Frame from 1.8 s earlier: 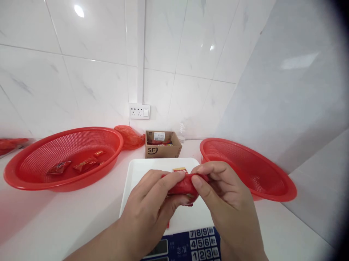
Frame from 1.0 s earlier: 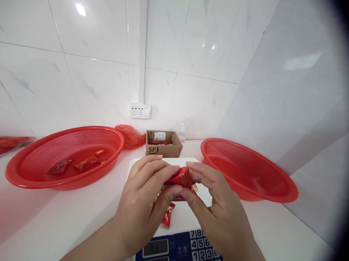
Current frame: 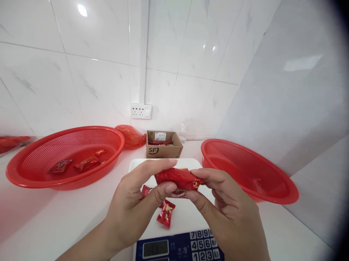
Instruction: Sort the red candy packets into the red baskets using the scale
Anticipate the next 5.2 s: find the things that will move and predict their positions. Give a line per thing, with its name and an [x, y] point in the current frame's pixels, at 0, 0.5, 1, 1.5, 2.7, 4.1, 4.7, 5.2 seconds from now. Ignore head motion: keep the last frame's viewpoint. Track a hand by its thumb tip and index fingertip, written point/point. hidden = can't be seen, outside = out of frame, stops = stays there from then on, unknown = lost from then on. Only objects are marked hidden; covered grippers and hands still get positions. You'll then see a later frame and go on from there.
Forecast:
large red candy packet with gold lettering: [178, 181] [180, 198] [179, 216] [185, 211] [183, 188] [188, 198] [196, 192] [196, 192]
left hand: [171, 183]/[175, 164] [174, 185]/[180, 185] [177, 183]/[172, 200] [182, 183]/[180, 196] [188, 184]/[167, 165] [190, 196]/[200, 193] [198, 200]/[201, 197] [199, 204]/[195, 212]
right hand: [187, 186]/[188, 173] [190, 187]/[188, 180] [191, 186]/[195, 201] [199, 177]/[201, 195] [194, 187]/[200, 200] [209, 173]/[209, 206] [214, 167]/[214, 201] [216, 167]/[215, 200]

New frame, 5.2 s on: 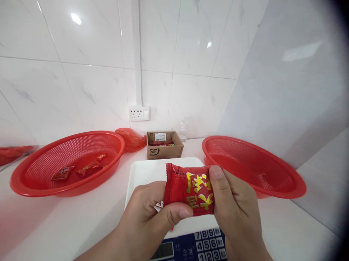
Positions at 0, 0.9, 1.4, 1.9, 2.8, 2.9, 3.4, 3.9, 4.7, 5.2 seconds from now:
large red candy packet with gold lettering: [193, 191] [186, 194] [179, 185] [181, 186] [177, 180] [179, 181] [182, 185] [182, 187] [181, 187] [182, 192]
left hand: [194, 202]/[194, 211] [169, 177]/[178, 196] [159, 171]/[175, 169] [174, 175]/[184, 174] [169, 173]/[181, 171] [169, 174]/[181, 171] [175, 176]/[184, 181] [185, 184]/[190, 177] [179, 184]/[183, 173] [178, 187]/[182, 191]
right hand: [212, 164]/[214, 198] [207, 167]/[205, 199] [202, 174]/[206, 201] [204, 175]/[213, 207] [207, 180]/[205, 203] [203, 179]/[203, 204] [208, 179]/[201, 198] [205, 173]/[200, 194] [189, 183]/[176, 173] [189, 188]/[184, 185]

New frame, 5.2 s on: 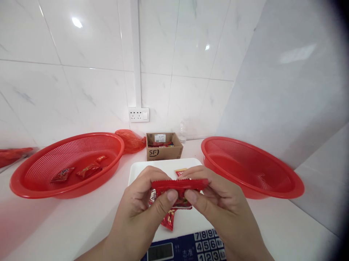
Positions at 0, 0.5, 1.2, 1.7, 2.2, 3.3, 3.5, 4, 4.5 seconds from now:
large red candy packet with gold lettering: [179, 194] [178, 207] [176, 200] [176, 190] [188, 193] [185, 194] [188, 198] [190, 200] [193, 205]
left hand: [176, 188]/[179, 192] [175, 189]/[181, 188] [166, 182]/[169, 178] [171, 178]/[175, 183] [181, 203]/[189, 185] [195, 228]/[172, 162] [197, 243]/[175, 167] [202, 246]/[183, 166] [209, 260]/[186, 172]
right hand: [186, 189]/[181, 186] [189, 190]/[182, 188] [182, 196]/[176, 191] [182, 196]/[179, 192] [206, 200]/[182, 162] [217, 244]/[186, 156] [222, 256]/[190, 162] [202, 254]/[191, 169] outside/[194, 169]

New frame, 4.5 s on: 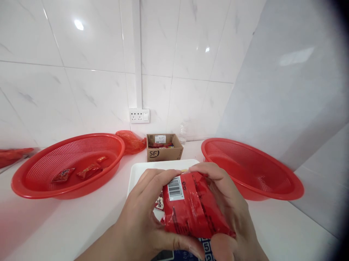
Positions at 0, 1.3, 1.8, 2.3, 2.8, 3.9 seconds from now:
large red candy packet with gold lettering: [194, 204] [194, 214] [197, 223] [192, 212] [193, 207] [190, 207]
left hand: [210, 257]/[187, 173] outside/[190, 175] outside/[193, 196] outside/[190, 188] outside/[191, 178] [225, 256]/[183, 189]
right hand: outside/[195, 170] outside/[195, 182] [194, 238]/[190, 188] outside/[189, 182] unknown

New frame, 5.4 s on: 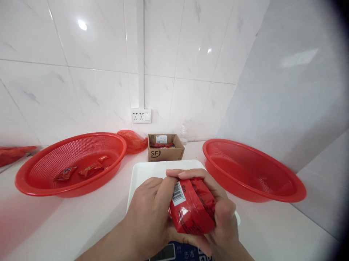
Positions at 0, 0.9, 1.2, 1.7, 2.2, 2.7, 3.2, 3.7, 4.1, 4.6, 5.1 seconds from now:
large red candy packet with gold lettering: [192, 205] [183, 183] [181, 186] [181, 191] [177, 197] [178, 195] [181, 194] [179, 194] [181, 197] [181, 193] [180, 191]
left hand: [218, 245]/[180, 190] [165, 185]/[178, 202] [168, 172]/[176, 184] [162, 170]/[166, 173] [167, 174]/[167, 185] [160, 175]/[163, 191] [193, 195]/[182, 184] [185, 189]/[180, 188] [184, 186]/[190, 189] [183, 188]/[184, 184] [175, 178]/[180, 177]
right hand: [229, 205]/[183, 180] [187, 177]/[170, 176] [186, 178]/[173, 176] [180, 188]/[178, 195] [188, 183]/[183, 196] [204, 176]/[192, 197] [206, 176]/[205, 201] [190, 195]/[171, 198] [186, 196]/[165, 189] [188, 193]/[165, 185] [182, 191]/[166, 180]

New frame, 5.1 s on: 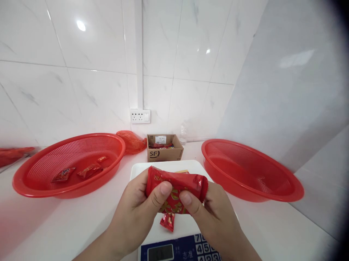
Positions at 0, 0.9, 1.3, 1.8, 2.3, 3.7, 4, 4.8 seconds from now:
large red candy packet with gold lettering: [177, 191] [175, 182] [181, 193] [184, 190] [181, 204] [181, 189] [176, 183] [182, 180]
left hand: [171, 178]/[176, 177] [172, 176]/[179, 165] [179, 184]/[186, 172] [185, 190]/[189, 175] [181, 189]/[188, 181] [174, 182]/[183, 168] [174, 181]/[180, 167] [171, 176]/[171, 170]
right hand: [178, 191]/[163, 180] [185, 176]/[177, 180] [186, 177]/[174, 176] [191, 174]/[178, 172] [191, 174]/[176, 194] [204, 185]/[187, 182] [186, 187]/[178, 176] [196, 169]/[190, 172]

